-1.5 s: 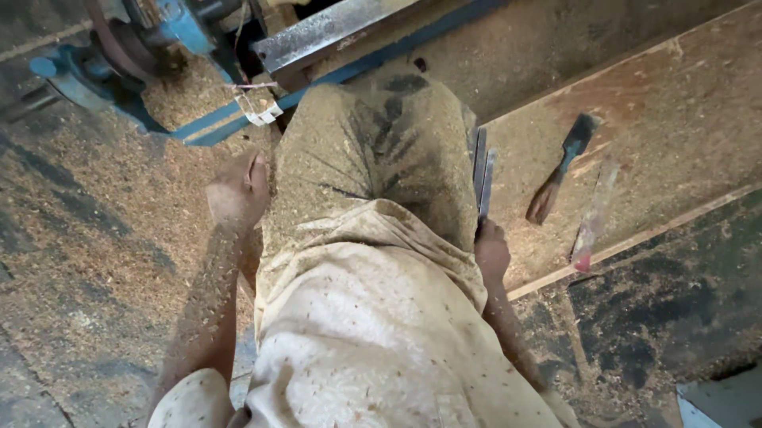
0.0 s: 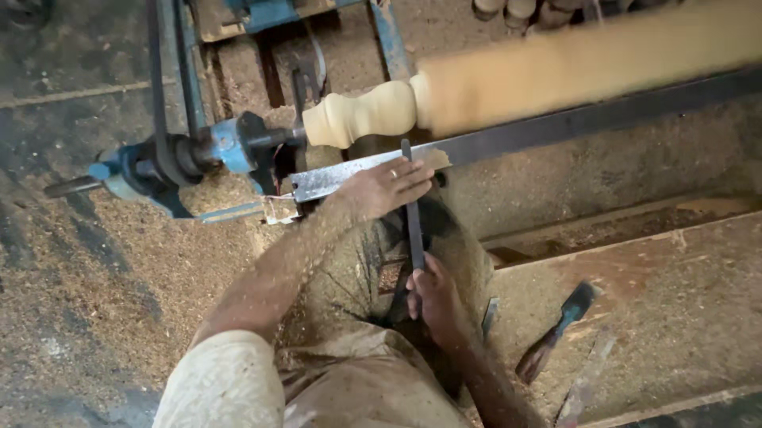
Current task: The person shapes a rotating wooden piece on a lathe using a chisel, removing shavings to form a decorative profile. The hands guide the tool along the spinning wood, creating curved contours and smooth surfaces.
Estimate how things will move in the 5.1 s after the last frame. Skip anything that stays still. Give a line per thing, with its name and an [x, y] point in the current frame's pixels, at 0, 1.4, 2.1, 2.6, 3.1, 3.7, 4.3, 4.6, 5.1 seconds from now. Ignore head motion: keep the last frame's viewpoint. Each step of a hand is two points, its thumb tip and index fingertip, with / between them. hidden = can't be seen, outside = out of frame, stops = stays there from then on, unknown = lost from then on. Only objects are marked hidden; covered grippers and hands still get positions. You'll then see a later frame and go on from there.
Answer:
long flat steel chisel: [414, 226] [420, 206] [423, 206] [426, 204] [427, 202] [417, 210] [420, 206] [423, 204] [426, 202]
left hand: [396, 195]/[424, 178] [403, 182]/[417, 162] [400, 177]/[414, 160] [409, 177]/[413, 159] [409, 182]/[414, 157] [408, 181]/[422, 162] [406, 181]/[415, 161] [407, 181]/[414, 161] [414, 179]/[412, 157]
right hand: [419, 274]/[415, 255] [431, 263]/[435, 237] [442, 258]/[443, 231] [448, 254]/[446, 225] [454, 251]/[451, 224] [419, 264]/[423, 239] [432, 260]/[433, 233] [437, 255]/[439, 228] [446, 251]/[446, 222]

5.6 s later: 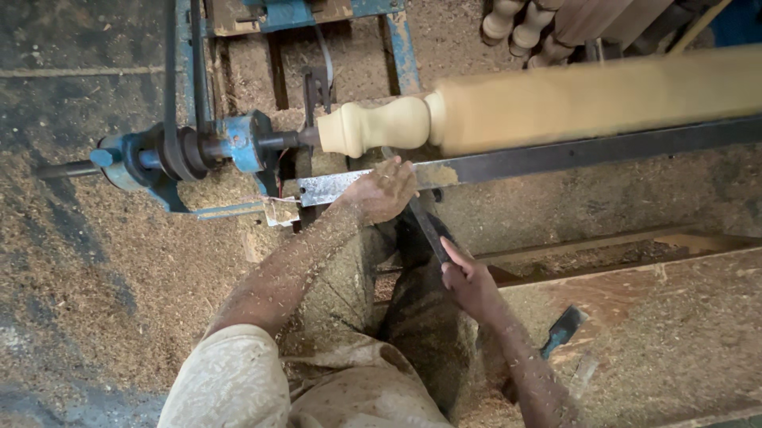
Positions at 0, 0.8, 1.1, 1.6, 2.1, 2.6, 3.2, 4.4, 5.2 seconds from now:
long flat steel chisel: [424, 220] [431, 218] [432, 215] [434, 208] [436, 202] [453, 227] [506, 349] [523, 380] [523, 380]
pinkish-red sandpaper strip: [579, 383] [579, 383] [579, 383] [579, 383] [579, 383] [579, 383] [579, 383] [529, 420] [459, 317]
left hand: [412, 201]/[412, 174] [404, 195]/[412, 172] [404, 196]/[411, 171] [404, 192]/[410, 169] [413, 202]/[411, 170] [400, 192]/[422, 174] [246, 302]/[232, 277] [354, 314]/[355, 285] [390, 357]/[401, 344]
right hand: [447, 268]/[444, 239] [455, 260]/[447, 229] [461, 256]/[453, 229] [469, 246]/[459, 220] [477, 236]/[471, 225] [490, 268]/[482, 257] [479, 399]/[484, 383] [506, 397]/[478, 366] [442, 276]/[448, 245]

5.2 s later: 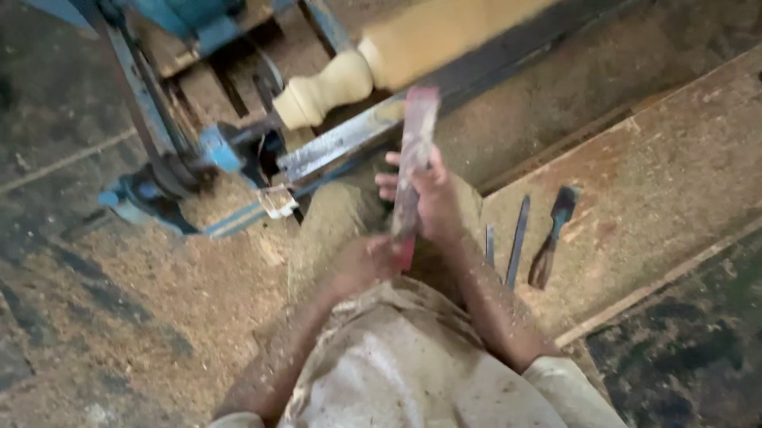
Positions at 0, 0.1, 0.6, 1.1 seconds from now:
pinkish-red sandpaper strip: [413, 176] [408, 176] [387, 149] [386, 145]
left hand: [397, 257]/[407, 247] [390, 249]/[387, 252] [355, 71]/[352, 63] [365, 93]/[374, 91]
right hand: [413, 168]/[413, 143] [409, 172]/[413, 146] [390, 140]/[376, 140] [387, 140]/[376, 134]

